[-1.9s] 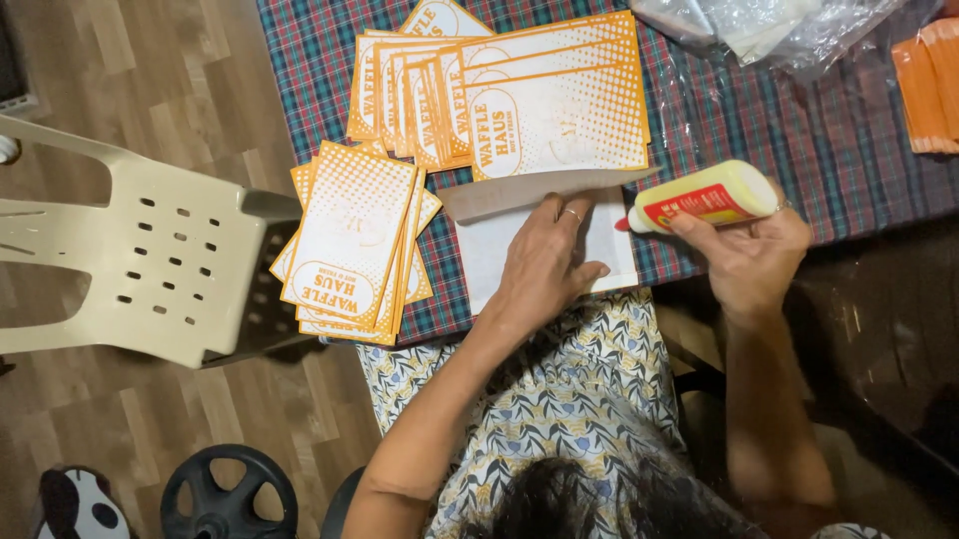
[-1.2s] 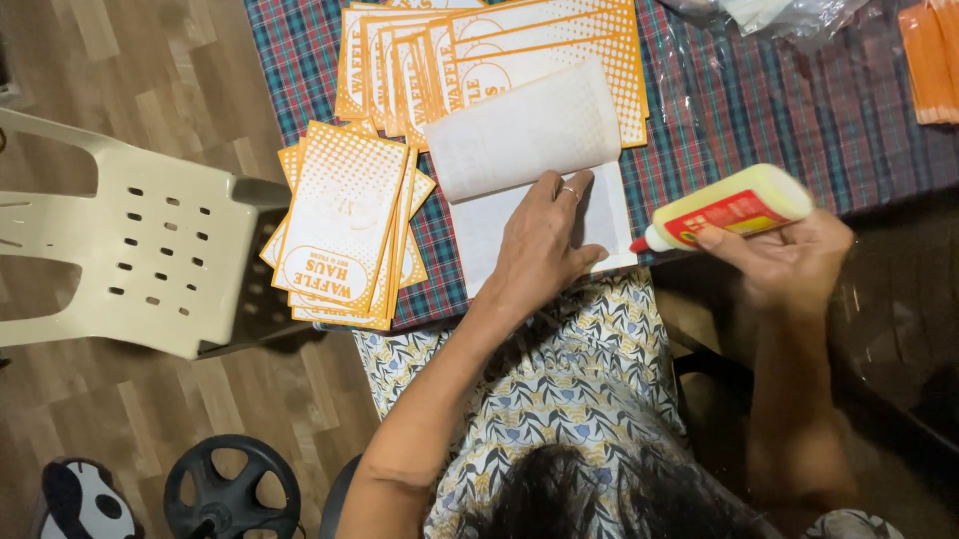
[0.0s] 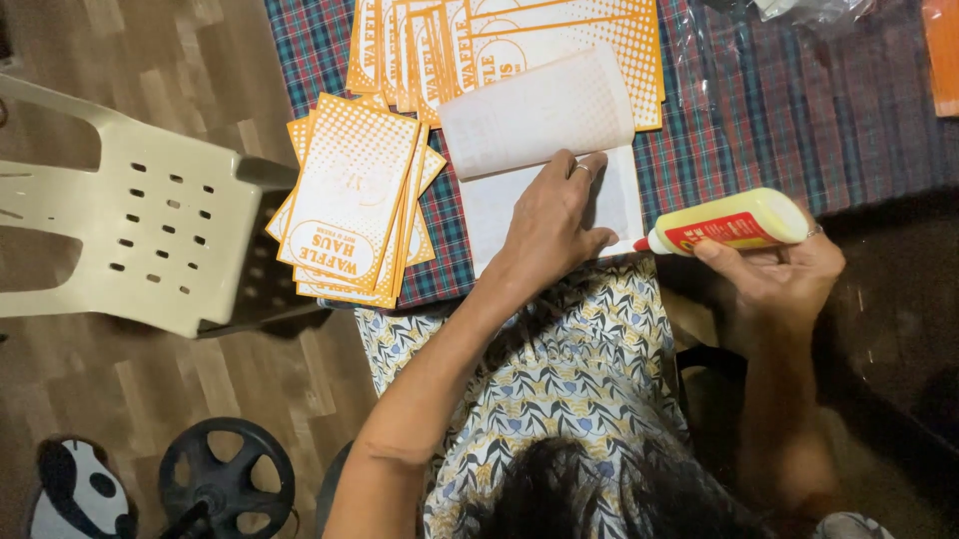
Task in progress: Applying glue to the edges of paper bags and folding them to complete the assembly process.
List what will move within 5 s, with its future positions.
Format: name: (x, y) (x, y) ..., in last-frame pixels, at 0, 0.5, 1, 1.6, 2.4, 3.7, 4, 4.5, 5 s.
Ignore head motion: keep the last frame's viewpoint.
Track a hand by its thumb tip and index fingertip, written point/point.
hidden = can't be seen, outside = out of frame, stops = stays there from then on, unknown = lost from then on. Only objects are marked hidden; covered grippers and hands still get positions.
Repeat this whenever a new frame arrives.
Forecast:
white glue bottle with red tip: (728, 223) (615, 251) (676, 199) (780, 138) stops
orange and white Waffle Haus paper bag: (544, 165) (543, 161) (538, 159) (553, 159) (559, 165) (555, 208) stops
left hand: (614, 241)/(598, 155) (600, 153)/(587, 193) (589, 155)/(582, 146) (566, 158)/(520, 53) (556, 175)/(539, 48) (514, 275)/(521, 262) (518, 275)/(518, 265) (518, 279)/(517, 264) (506, 283)/(508, 268)
right hand: (695, 237)/(729, 214) (596, 271)/(620, 245) (666, 213)/(698, 181) (798, 130)/(843, 107) (651, 100)/(651, 74) (644, 255)/(635, 243) (635, 249)/(630, 248) stops

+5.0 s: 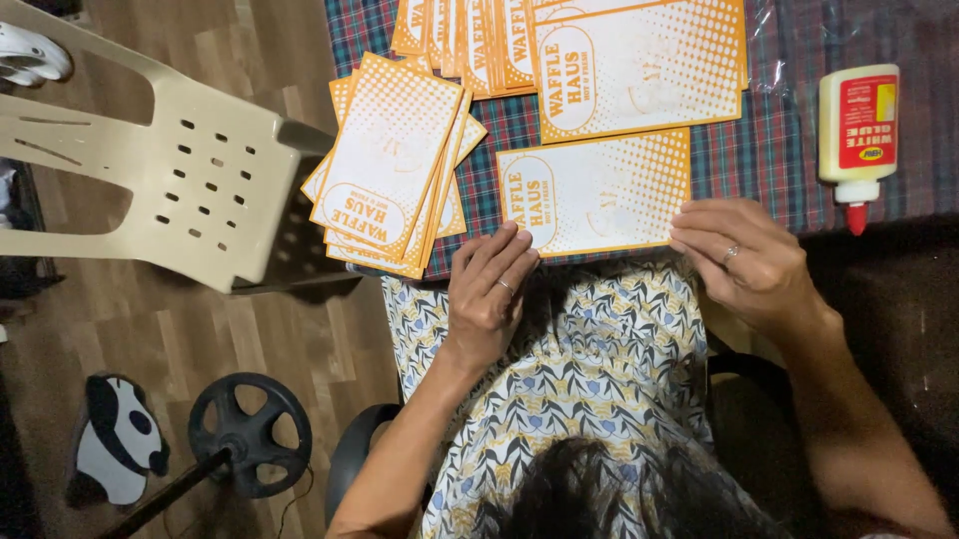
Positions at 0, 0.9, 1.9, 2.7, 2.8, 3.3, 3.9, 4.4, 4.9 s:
orange and white Waffle Haus paper bag: (595, 193) (590, 195) (597, 196) (598, 195) (597, 198) (545, 149) (397, 141) (403, 153) (403, 153)
orange and white Waffle Haus paper bag: (638, 72) (638, 72) (638, 72) (638, 53) (641, 56) (657, 44) (626, 82) (606, 158) (609, 157)
left hand: (534, 265)/(537, 250) (655, 199)/(646, 166) (636, 249)/(551, 161) (581, 248)/(604, 203) (597, 251)/(597, 206) (438, 209)/(447, 178) (481, 181)/(448, 168) (619, 232)/(602, 194) (615, 224)/(603, 194)
right hand: (676, 242)/(674, 237) (673, 240)/(676, 138) (671, 214)/(699, 133) (702, 65)/(695, 59) (714, 71)/(712, 52) (685, 114)/(708, 62) (651, 138)/(655, 135) (732, 186)/(722, 165) (721, 174)/(698, 156)

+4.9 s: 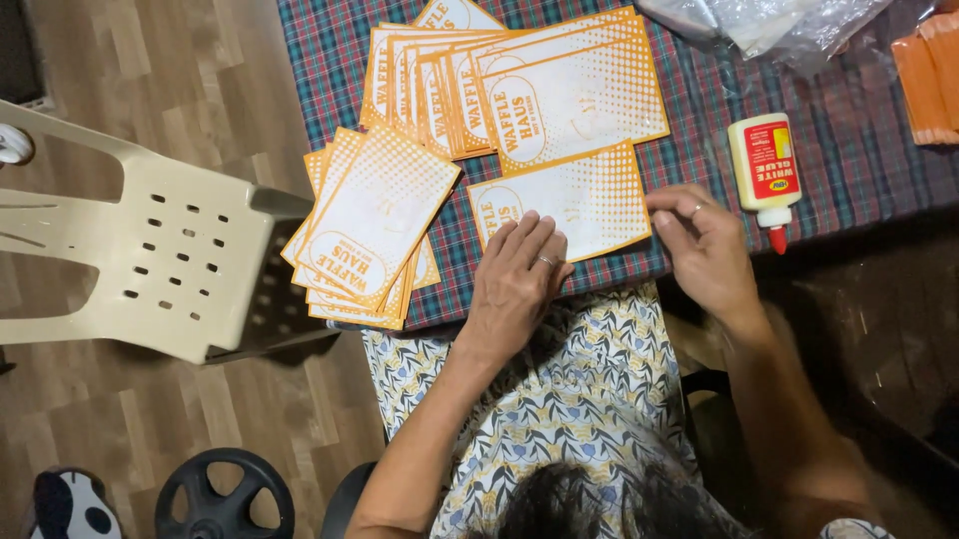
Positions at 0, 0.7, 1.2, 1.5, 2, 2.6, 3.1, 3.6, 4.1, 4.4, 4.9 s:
white glue bottle with red tip: (766, 168) (766, 168) (766, 168) (762, 163) (750, 161) (715, 150) (720, 162) (736, 202) (752, 211) (726, 222) (594, 264)
orange and white Waffle Haus paper bag: (560, 207) (558, 225) (562, 218) (568, 218) (554, 189) (551, 192) (545, 185) (544, 184) stops
left hand: (574, 264)/(560, 238) (626, 313)/(621, 298) (611, 265)/(601, 239) (580, 255)/(582, 262) (618, 223)/(585, 178) (625, 238)/(587, 181) (623, 237)/(585, 178) (622, 237)/(585, 177) (621, 237)/(585, 176) (604, 220)/(588, 182) (574, 191)/(586, 192)
right hand: (659, 213)/(637, 199) (626, 209)/(648, 184) (626, 217)/(649, 194) (736, 181)/(790, 149) (736, 181)/(780, 144) (682, 162)/(720, 130) (688, 174)/(727, 143) (702, 218)/(742, 186) (718, 221)/(752, 202) (691, 233)/(732, 207) (575, 277)/(601, 246)

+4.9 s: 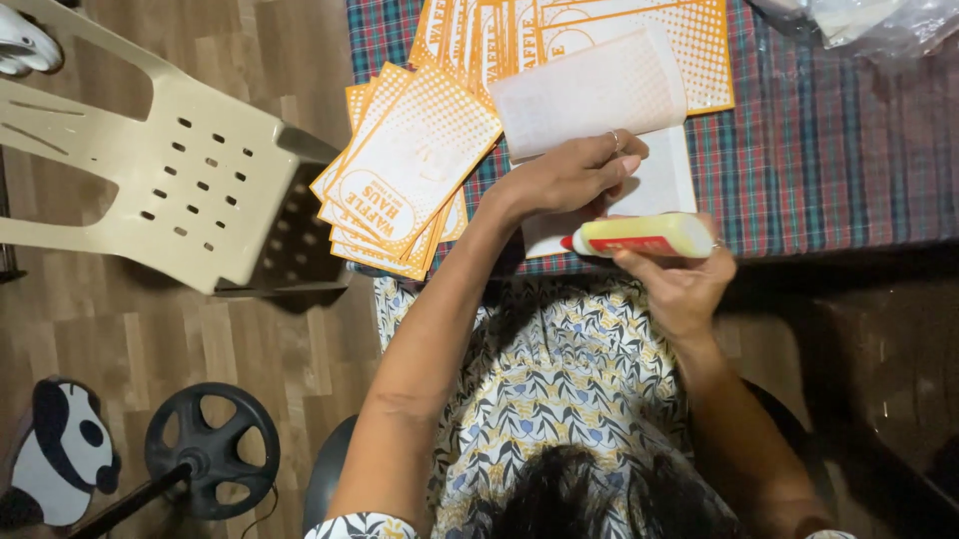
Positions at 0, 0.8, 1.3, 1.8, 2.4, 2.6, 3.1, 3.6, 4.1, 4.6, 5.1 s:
white glue bottle with red tip: (644, 237) (886, 162) (886, 166) (892, 157) stops
orange and white Waffle Haus paper bag: (596, 144) (611, 147) (629, 155) (647, 206) (634, 199) (630, 197) (629, 196) (635, 198) (633, 206) (634, 202) (618, 203)
left hand: (633, 159)/(642, 164) (531, 133)/(497, 106) (540, 166)/(551, 132) (523, 266)/(531, 280) (618, 283)/(618, 265) (606, 278)/(613, 263) (607, 277)/(614, 263) (631, 275)/(619, 263) (675, 212)/(668, 158) (590, 238)/(537, 173) (629, 255)/(615, 178)
right hand: (619, 249)/(653, 220) (897, 153)/(927, 145) (932, 152)/outside (911, 149)/(949, 129) (716, 230)/(720, 221) (715, 234)/(713, 223) (713, 236)/(714, 229) (712, 227)/(710, 213) (708, 241)/(693, 141) (697, 217)/(693, 137) (637, 223)/(641, 154)

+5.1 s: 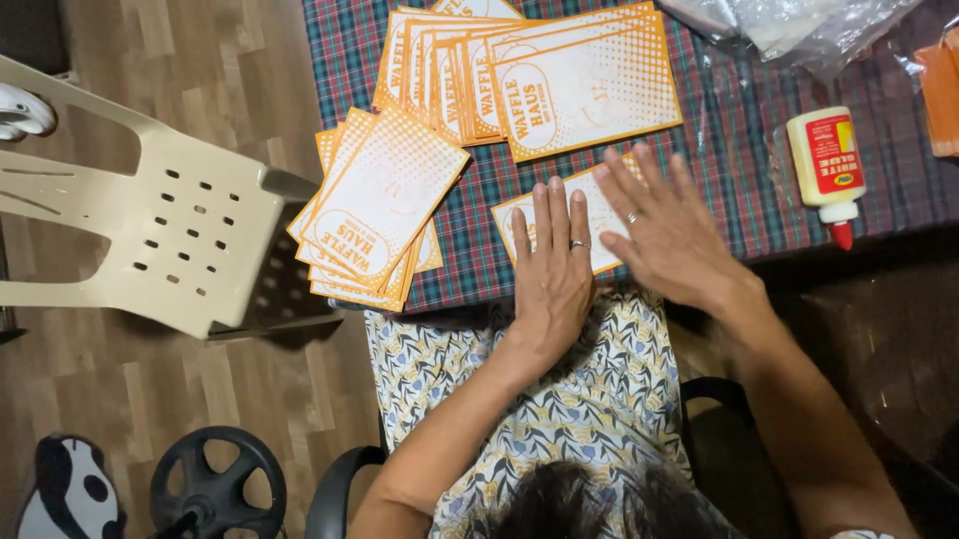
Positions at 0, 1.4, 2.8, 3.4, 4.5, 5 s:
white glue bottle with red tip: (826, 163) (826, 163) (826, 163) (871, 146) (737, 159) (754, 205)
orange and white Waffle Haus paper bag: (578, 222) (363, 190) stops
orange and white Waffle Haus paper bag: (587, 93) (555, 189) (572, 199) (570, 199) (566, 182) (567, 183)
left hand: (599, 269)/(574, 198) (561, 254)/(545, 224) (649, 259)/(638, 251) (634, 238)/(598, 221) (632, 242)/(613, 156) (632, 241)/(601, 172)
right hand: (597, 239)/(594, 174) (614, 244)/(592, 228) (687, 215)/(659, 191) (823, 179)/(862, 147) (703, 166)/(728, 153) (719, 217)/(748, 197)

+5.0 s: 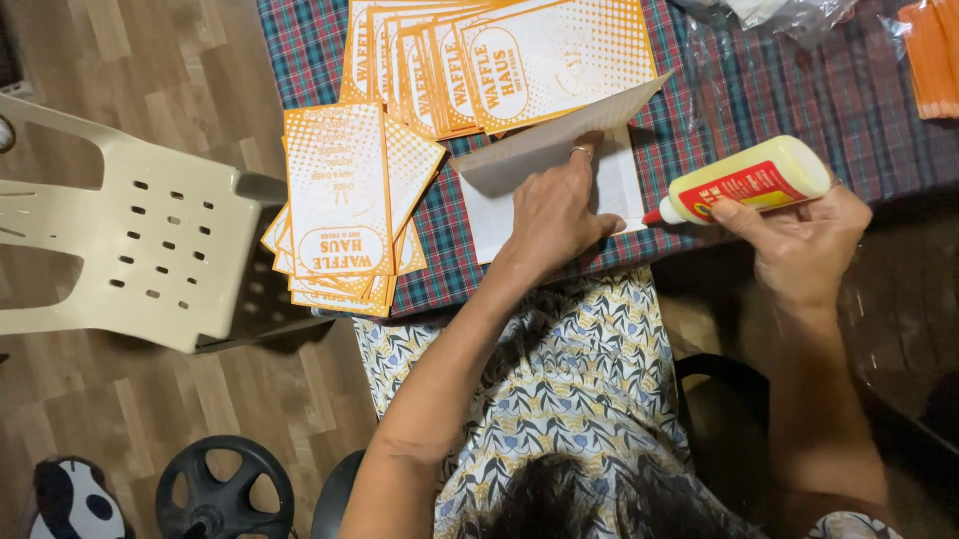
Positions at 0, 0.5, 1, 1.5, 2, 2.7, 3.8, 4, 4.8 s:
white glue bottle with red tip: (745, 183) (639, 230) (560, 238) (779, 155) (767, 159) stops
orange and white Waffle Haus paper bag: (551, 171) (552, 186) (549, 186) (550, 193) stops
left hand: (622, 225)/(586, 156) (594, 177)/(588, 196) (581, 161)/(583, 203) (573, 288)/(564, 279) (525, 258)/(529, 243) (539, 263)/(543, 243) (581, 217)/(503, 148) (597, 235)/(489, 155) (585, 276)/(565, 195)
right hand: (710, 197)/(739, 175) (614, 240)/(637, 220) (544, 259)/(568, 229) (794, 142)/(822, 110) (636, 236)/(624, 227) (629, 231)/(624, 230) (583, 247)/(601, 133) (586, 265)/(604, 129) (568, 141)/(567, 103)

